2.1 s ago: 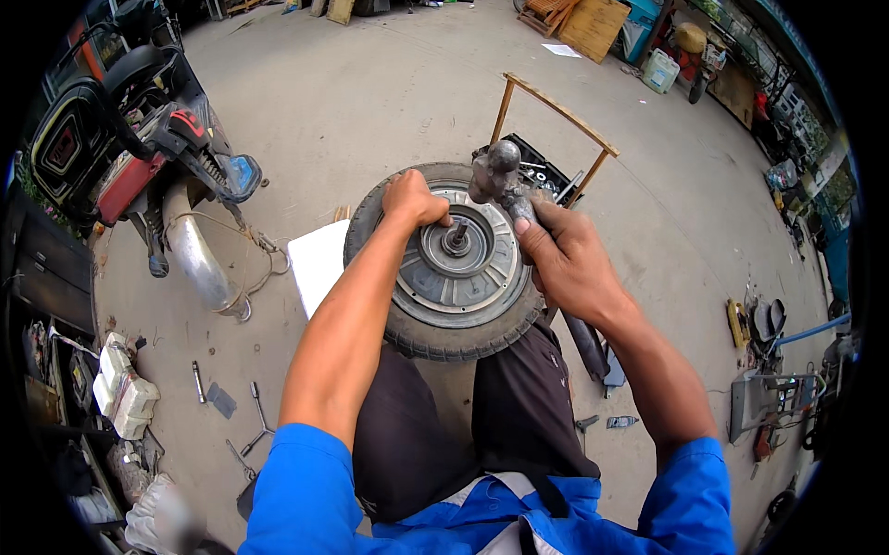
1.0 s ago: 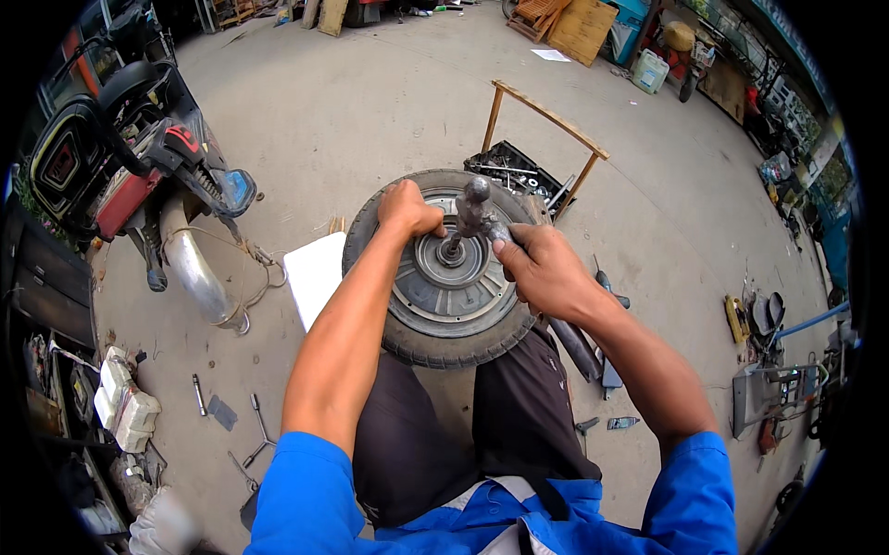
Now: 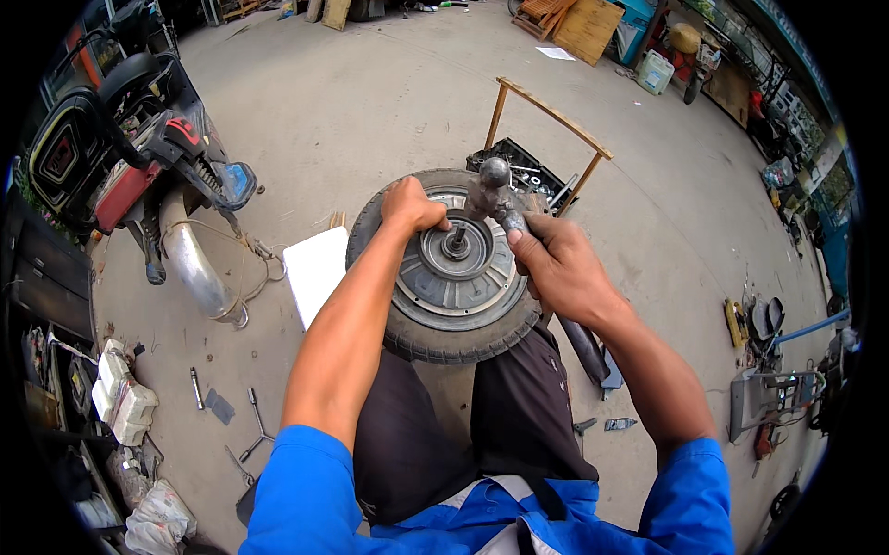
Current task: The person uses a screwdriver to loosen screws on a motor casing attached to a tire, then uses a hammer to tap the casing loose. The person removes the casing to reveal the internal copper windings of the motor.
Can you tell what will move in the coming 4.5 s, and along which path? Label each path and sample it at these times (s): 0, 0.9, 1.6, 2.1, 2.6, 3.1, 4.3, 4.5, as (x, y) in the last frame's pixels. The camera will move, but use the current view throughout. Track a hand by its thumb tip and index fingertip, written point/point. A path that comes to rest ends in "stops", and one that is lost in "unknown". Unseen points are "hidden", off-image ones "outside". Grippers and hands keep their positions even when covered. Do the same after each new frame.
ball-peen hammer: (514, 225) (507, 220) (520, 202) (505, 223) (509, 216) (507, 216) (646, 382) (630, 429)
round metal motor cover: (454, 259) (454, 257) (455, 255) (454, 261) (453, 260) (452, 257) (371, 168) (290, 192)
left hand: (445, 224)/(420, 202) (443, 227)/(417, 204) (444, 223)/(419, 204) (443, 223)/(417, 202) (442, 223)/(417, 201) (440, 224)/(415, 205) (331, 162)/(339, 164) (274, 187)/(293, 189)
right hand: (513, 233)/(524, 256) (509, 227)/(520, 247) (515, 216)/(521, 240) (504, 226)/(515, 243) (503, 231)/(511, 247) (507, 230)/(516, 249) (636, 364)/(632, 376) (621, 419)/(620, 426)

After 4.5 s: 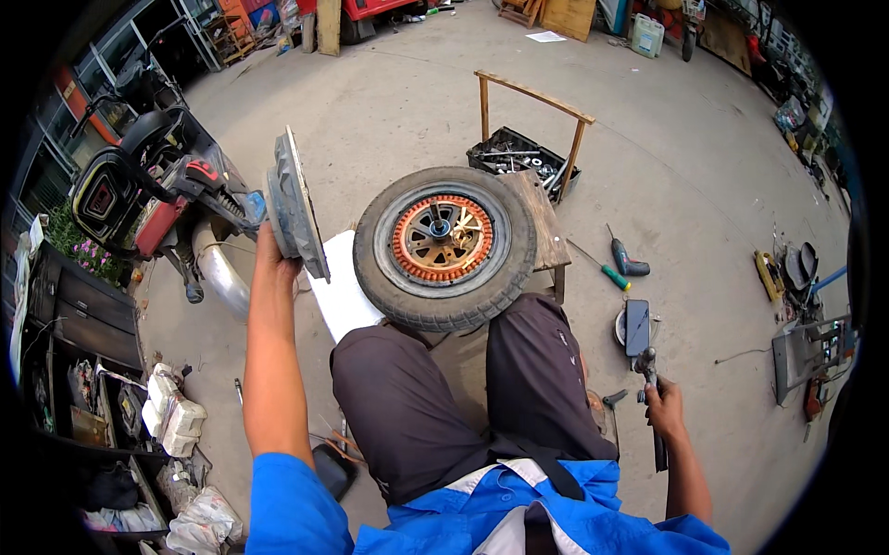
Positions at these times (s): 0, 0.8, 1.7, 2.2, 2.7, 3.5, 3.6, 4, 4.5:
ball-peen hammer: (653, 394) (655, 462) (648, 468) stops
round metal motor cover: (296, 205) (246, 257) (264, 280) (267, 255) (271, 288) (479, 266) (502, 269) (704, 310) (710, 400)
left hand: (281, 203)/(298, 203) (259, 243)/(293, 227) (262, 277)/(278, 267) (268, 266)/(283, 263) (302, 287)/(304, 275) (444, 268)/(416, 212) (458, 260)/(427, 196) (310, 274)/(300, 255) (305, 364)/(303, 361)
right hand: (647, 386)/(647, 395) (650, 467)/(658, 463) (668, 333)/(664, 335) (307, 356)/(303, 333) (353, 325)/(315, 315) (598, 265)/(558, 238) (603, 273)/(567, 242) (731, 331)/(720, 306) (710, 421)/(710, 411)

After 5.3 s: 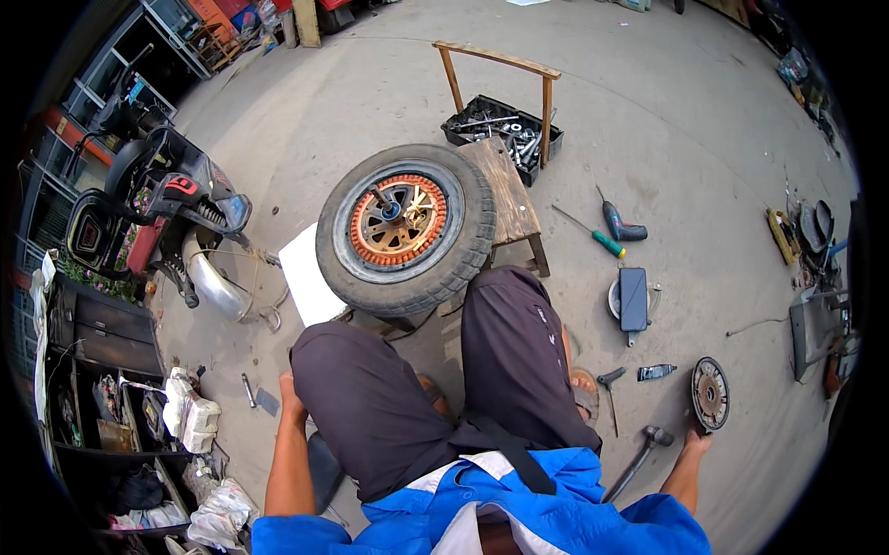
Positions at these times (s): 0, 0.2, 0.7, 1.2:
left hand: (311, 370)/(315, 366) (313, 375)/(317, 374) (336, 384)/(336, 383) (353, 388)/(352, 387)
right hand: (712, 430)/(708, 419) (717, 444)/(701, 431) (748, 442)/(732, 450) (745, 272)/(743, 270)

